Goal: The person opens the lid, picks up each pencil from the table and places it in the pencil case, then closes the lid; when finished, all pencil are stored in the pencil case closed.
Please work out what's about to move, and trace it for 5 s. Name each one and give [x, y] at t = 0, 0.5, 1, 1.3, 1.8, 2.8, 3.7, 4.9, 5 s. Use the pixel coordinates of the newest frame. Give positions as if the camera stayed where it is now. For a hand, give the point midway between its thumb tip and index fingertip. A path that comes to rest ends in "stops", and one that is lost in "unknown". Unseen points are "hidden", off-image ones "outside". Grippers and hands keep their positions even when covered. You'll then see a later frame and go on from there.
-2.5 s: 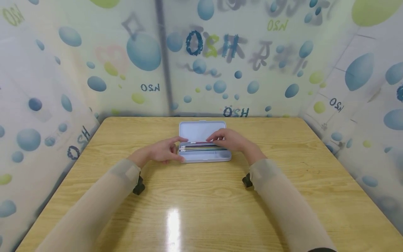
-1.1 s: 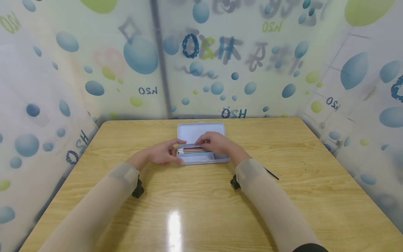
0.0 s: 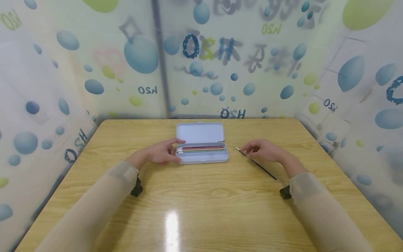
black pencil: [256, 163] [257, 164] [258, 160] [259, 159] [259, 159] [254, 145] [234, 142] [202, 145] [201, 145]
right hand: [241, 153] [246, 160] [248, 158] [249, 158] [250, 158] [247, 144] [227, 143] [200, 145] [200, 145]

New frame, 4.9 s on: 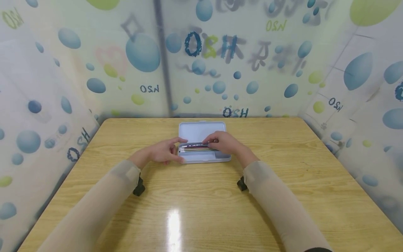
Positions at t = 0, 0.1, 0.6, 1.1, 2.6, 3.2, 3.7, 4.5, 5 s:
left hand: [182, 150] [182, 150] [183, 151] [182, 151] [173, 129] [177, 126] [176, 125] [177, 126] [178, 134]
right hand: [202, 144] [202, 144] [202, 144] [212, 141] [225, 128] [222, 125] [222, 123] [224, 124] [223, 132]

